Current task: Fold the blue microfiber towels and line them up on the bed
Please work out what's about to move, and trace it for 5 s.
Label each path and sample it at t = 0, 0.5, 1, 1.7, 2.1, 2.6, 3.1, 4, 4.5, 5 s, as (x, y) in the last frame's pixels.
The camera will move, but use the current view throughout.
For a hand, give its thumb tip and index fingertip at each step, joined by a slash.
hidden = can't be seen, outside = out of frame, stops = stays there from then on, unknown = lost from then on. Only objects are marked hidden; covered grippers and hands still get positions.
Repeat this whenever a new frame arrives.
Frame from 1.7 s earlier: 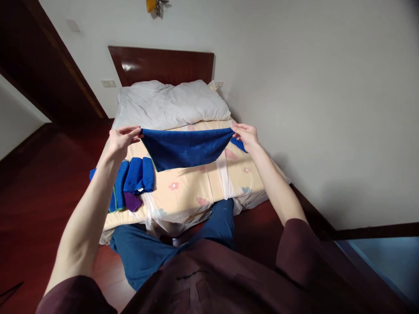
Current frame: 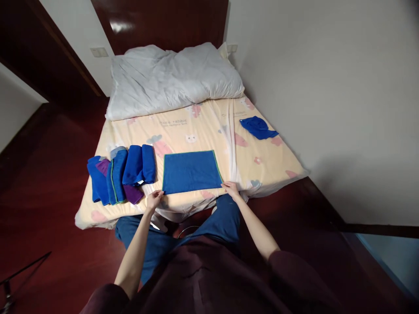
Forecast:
left hand: (165, 191)/(162, 192) (165, 191)/(162, 195) (167, 172)/(164, 178) (166, 154)/(165, 155) (180, 159)/(179, 153) (175, 160)/(170, 154) (190, 172)/(190, 164) (187, 179)/(185, 171) (179, 188)/(175, 179) (172, 191)/(168, 182)

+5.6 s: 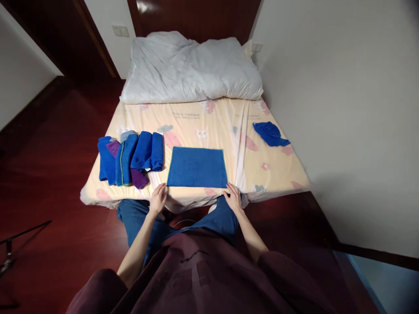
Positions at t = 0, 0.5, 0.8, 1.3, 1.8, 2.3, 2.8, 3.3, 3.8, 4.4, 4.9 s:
blue towel with green trim: (197, 167) (197, 167) (197, 169) (197, 172) (198, 171) (197, 171) (197, 171) (197, 170) (196, 169) (197, 181) (197, 181)
left hand: (166, 193)/(167, 185) (172, 184)/(178, 177) (169, 190)/(176, 182) (166, 190)/(171, 185) (168, 186)/(171, 184) (168, 183)/(168, 185) (167, 181)/(168, 184) (172, 185)/(169, 178) (176, 186)/(180, 178) (168, 198)/(176, 190) (166, 192)/(169, 189)
right hand: (226, 191)/(225, 184) (224, 185)/(219, 179) (227, 188)/(223, 184) (230, 191)/(224, 185) (230, 189)/(225, 183) (228, 181)/(227, 183) (228, 178)/(227, 181) (227, 180)/(228, 176) (221, 185)/(217, 176) (227, 196)/(221, 188) (230, 193)/(225, 187)

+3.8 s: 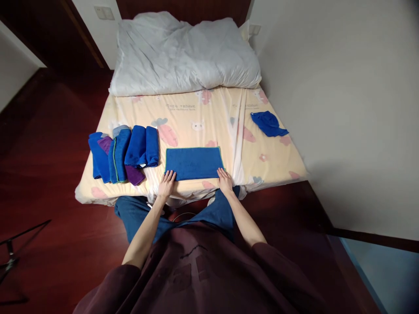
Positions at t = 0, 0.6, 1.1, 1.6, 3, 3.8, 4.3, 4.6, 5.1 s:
blue towel with green trim: (194, 163) (195, 175) (195, 175) (195, 173) (195, 171) (195, 175) (195, 175) (195, 174) (195, 179)
left hand: (173, 182)/(177, 173) (166, 194)/(173, 185) (163, 187)/(166, 185) (163, 182)/(163, 185) (164, 183)/(168, 176) (165, 176)/(164, 175) (165, 178)/(163, 173) (171, 185)/(174, 175) (166, 187)/(173, 177)
right hand: (219, 179)/(215, 170) (225, 189)/(219, 181) (228, 186)/(223, 180) (227, 179)/(226, 182) (227, 180)/(222, 174) (225, 176)/(228, 174) (226, 177)/(227, 173) (220, 181)/(217, 172) (224, 184)/(217, 176)

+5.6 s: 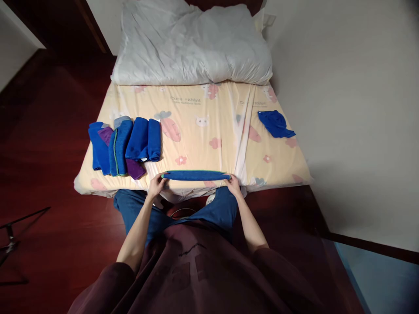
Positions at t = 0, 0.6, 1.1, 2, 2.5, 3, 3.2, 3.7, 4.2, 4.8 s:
blue towel with green trim: (196, 175) (197, 171) (198, 172) (200, 171) (199, 169) (199, 169) (199, 166) (185, 151) (151, 146) (148, 151)
left hand: (166, 178)/(166, 174) (165, 168)/(164, 167) (166, 168)/(164, 168) (180, 177)/(174, 165) (175, 170)/(177, 165) (177, 168)/(177, 164) (175, 171)/(177, 166) (174, 174)/(175, 172) (152, 168)/(150, 167) (145, 181)/(136, 177)
right hand: (225, 179)/(224, 176) (225, 168)/(225, 173) (225, 168)/(228, 169) (210, 173)/(213, 165) (224, 173)/(223, 176) (221, 163)/(224, 167) (220, 156)/(223, 156) (179, 133)/(181, 125) (127, 134)/(126, 124) (152, 138)/(158, 113)

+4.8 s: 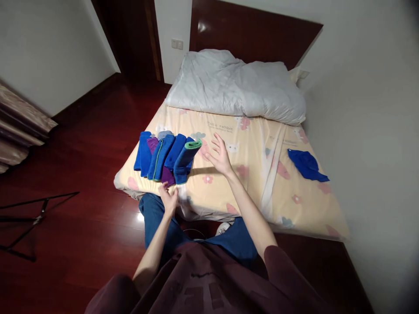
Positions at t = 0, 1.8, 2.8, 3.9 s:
plain royal blue towel: (306, 166) (306, 166) (301, 196) (285, 198)
left hand: (177, 188)/(171, 183) (235, 198)/(236, 197) (227, 199)/(229, 198) (230, 187)/(234, 178)
right hand: (205, 153)/(214, 134) (303, 171)/(301, 172) (363, 211)/(352, 208) (282, 219)/(276, 216)

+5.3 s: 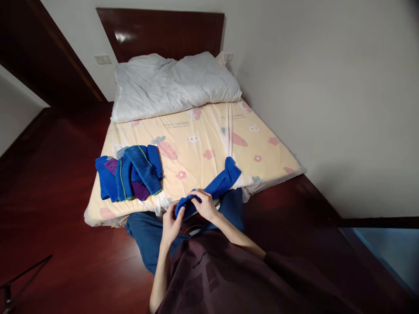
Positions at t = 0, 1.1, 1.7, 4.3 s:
plain royal blue towel: (213, 188) (153, 210) (179, 214) (203, 167)
left hand: (183, 208)/(181, 203) (138, 196)/(136, 201) (166, 212)/(160, 192) (125, 160)/(122, 161)
right hand: (191, 197)/(185, 196) (165, 225)/(158, 203) (184, 201)/(190, 209) unknown

